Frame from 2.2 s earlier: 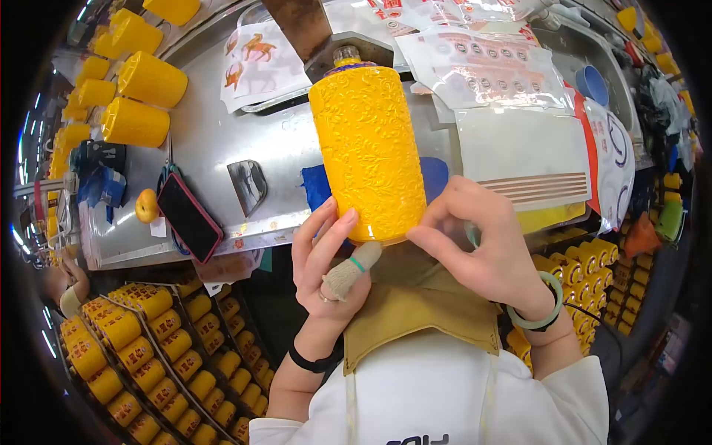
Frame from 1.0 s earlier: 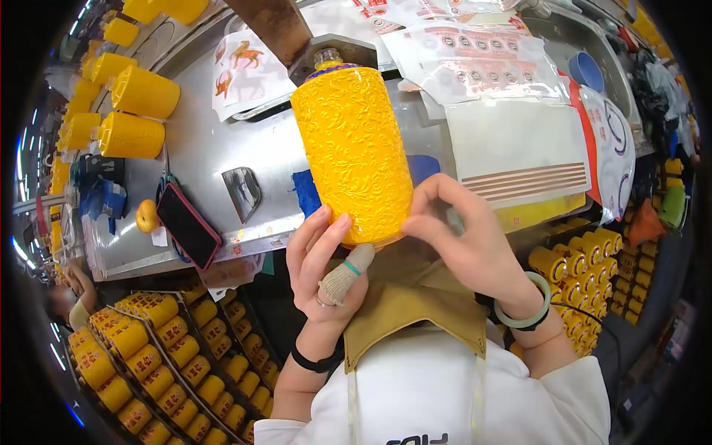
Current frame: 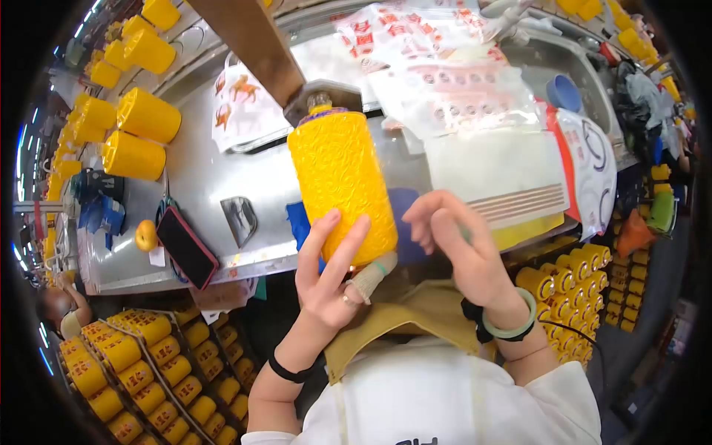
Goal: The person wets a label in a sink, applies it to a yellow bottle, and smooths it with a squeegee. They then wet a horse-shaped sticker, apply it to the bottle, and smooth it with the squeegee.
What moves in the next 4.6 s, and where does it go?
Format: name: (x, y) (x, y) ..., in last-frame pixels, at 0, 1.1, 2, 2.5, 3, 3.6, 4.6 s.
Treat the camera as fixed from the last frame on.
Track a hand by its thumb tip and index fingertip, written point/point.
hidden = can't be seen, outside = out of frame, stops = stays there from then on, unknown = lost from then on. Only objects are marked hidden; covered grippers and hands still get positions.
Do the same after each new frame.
red Chinese character label: hidden hidden (523, 76) (451, 73) (354, 128) (366, 147) (340, 176)
green and black squeegee: (464, 231) hidden hidden (507, 75) (469, 111) (462, 145) (384, 118)
left hand: (372, 261)/(387, 255) (372, 244)/(358, 222) (372, 242)/(360, 224) (367, 248)/(297, 190) (369, 258)/(306, 187) (365, 252)/(299, 185) (346, 194)/(310, 138)
right hand: (436, 211)/(413, 221) (504, 55)/(511, 70) (523, 64)/(529, 64) (472, 70)/(478, 64) (399, 106)/(395, 85) (398, 145)/(391, 124) (327, 135)/(343, 113)

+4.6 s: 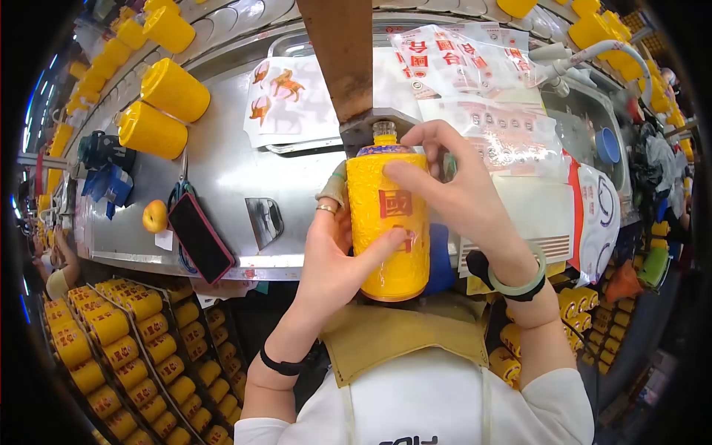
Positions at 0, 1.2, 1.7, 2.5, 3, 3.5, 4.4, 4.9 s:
green and black squeegee: (448, 167) (454, 209) (454, 207) (454, 208) (454, 209) (454, 207) (452, 169) (466, 118)
left hand: (402, 235)/(368, 166) (380, 200)/(353, 156) stops
right hand: (394, 173)/(407, 149) (405, 204)/(419, 157) (411, 201)/(421, 157) (408, 203)/(421, 157) (404, 205)/(419, 158) (405, 203)/(418, 157) (398, 175)/(409, 150) (468, 127)/(467, 88)

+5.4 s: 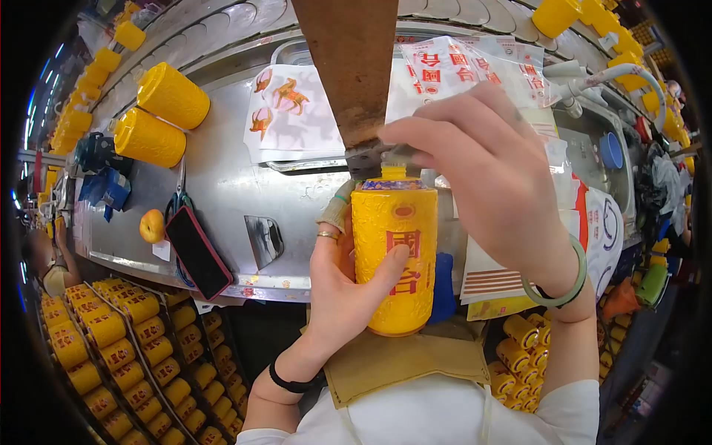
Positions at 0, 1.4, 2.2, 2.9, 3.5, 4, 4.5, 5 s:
green and black squeegee: (403, 155) (456, 252) (432, 284) (464, 231) (467, 223) (458, 244) (462, 254) (457, 254)
left hand: (402, 252)/(365, 187) (393, 279)/(354, 192) (361, 256)/(352, 200) (395, 284)/(362, 209) (388, 276)/(359, 211) (385, 271)/(356, 209) (394, 278)/(359, 207) (392, 277)/(361, 215)
right hand: (427, 165)/(399, 144) (411, 274)/(431, 202) (436, 321)/(424, 320) (465, 230)/(481, 200) (474, 219)/(475, 194) (421, 264)/(432, 228) (422, 281)/(435, 234) (408, 275)/(430, 236)

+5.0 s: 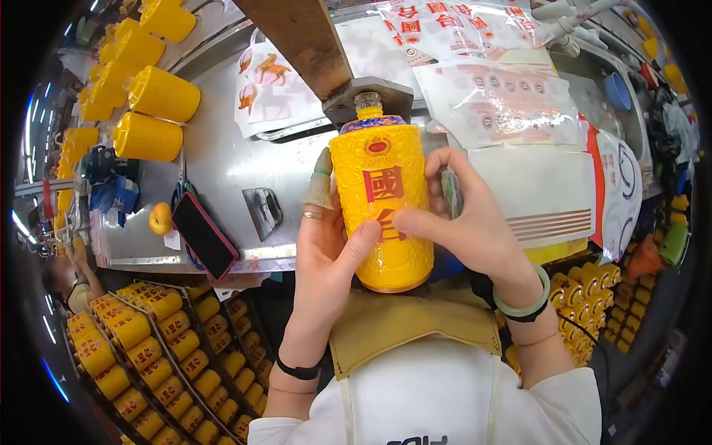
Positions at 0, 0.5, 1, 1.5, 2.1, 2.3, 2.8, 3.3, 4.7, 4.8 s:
red Chinese character label: (384, 194) (385, 194) (388, 208) (380, 196) (389, 191) (385, 196) (386, 190) (377, 197) (396, 183) (397, 188)
green and black squeegee: (451, 194) (449, 196) (380, 172) (416, 84) (467, 148) (465, 155) (466, 162) (455, 158) (371, 227) (389, 219)
left hand: (377, 223)/(343, 165) (380, 223)/(339, 161) (309, 202)/(331, 161) (300, 242)/(317, 166) (417, 236)/(373, 170) (411, 254)/(364, 199) (435, 276)/(387, 195) (410, 269)/(352, 191) (409, 268)/(332, 202) (411, 267)/(334, 196)
right hand: (396, 221)/(419, 179) (393, 227)/(419, 177) (412, 160)/(361, 121) (443, 89)/(411, 49) (475, 141)/(476, 113) (472, 149)/(474, 124) (476, 150)/(478, 119) (457, 160)/(466, 131) (394, 259)/(364, 263) (394, 290)/(360, 290)

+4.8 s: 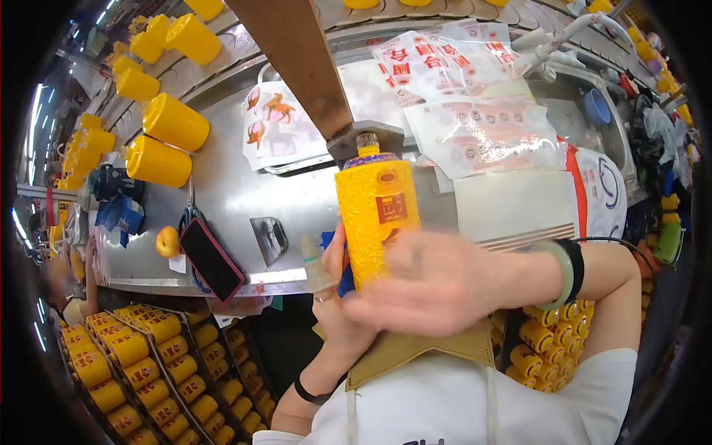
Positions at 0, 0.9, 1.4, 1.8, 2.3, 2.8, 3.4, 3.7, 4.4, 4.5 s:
red Chinese character label: (392, 214) (374, 220) (372, 219) (368, 221) (368, 223) (369, 222) (384, 220) stops
green and black squeegee: (386, 236) (497, 180) (551, 164) (562, 140) (554, 117) (547, 100) (528, 187) (442, 296) (424, 297) (421, 293)
small round emblem sticker: hidden hidden hidden hidden (557, 133) (540, 142) (477, 174) (385, 275) (389, 286) (388, 284)
left hand: (406, 283)/(338, 222) (403, 286)/(339, 233) (408, 287)/(346, 233) (399, 286)/(344, 232) (402, 288)/(344, 230) (401, 286)/(342, 230) (391, 303)/(326, 230) (384, 294)/(370, 259) (383, 302)/(362, 273) (381, 298)/(358, 267)
right hand: (391, 298)/(363, 297) (473, 189)/(471, 161) (552, 165)/(539, 146) (555, 139)/(558, 127) (549, 123)/(551, 127) (543, 105)/(546, 101) (505, 182)/(485, 155) (419, 294)/(383, 275) (420, 283)/(389, 265) (418, 278)/(386, 261)

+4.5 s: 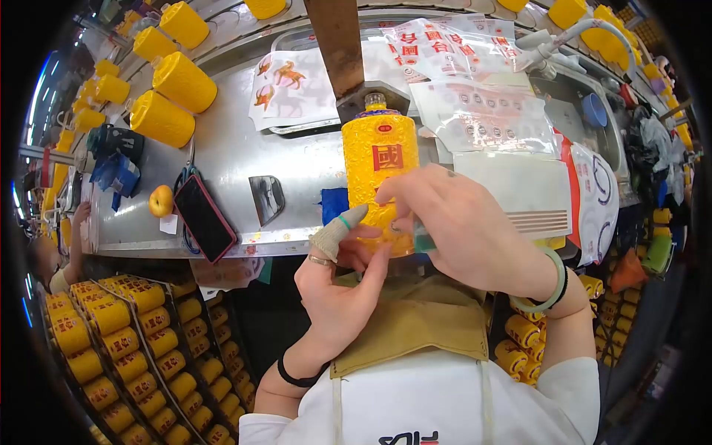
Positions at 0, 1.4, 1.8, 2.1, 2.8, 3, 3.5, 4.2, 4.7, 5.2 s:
green and black squeegee: (424, 238) (450, 222) (448, 209) (446, 207) (448, 207) (449, 207) (449, 208) (449, 208) (449, 208) (441, 215)
left hand: (381, 249)/(361, 211) (359, 238)/(337, 191) (398, 249)/(345, 180) stops
right hand: (421, 225)/(391, 201) (410, 232)/(424, 208) (402, 216)/(423, 202) (398, 212)/(420, 203) (402, 213)/(421, 202) (403, 213)/(422, 201) (400, 218)/(421, 202) (402, 217)/(422, 201) (400, 220)/(422, 202) (420, 207)/(429, 181)

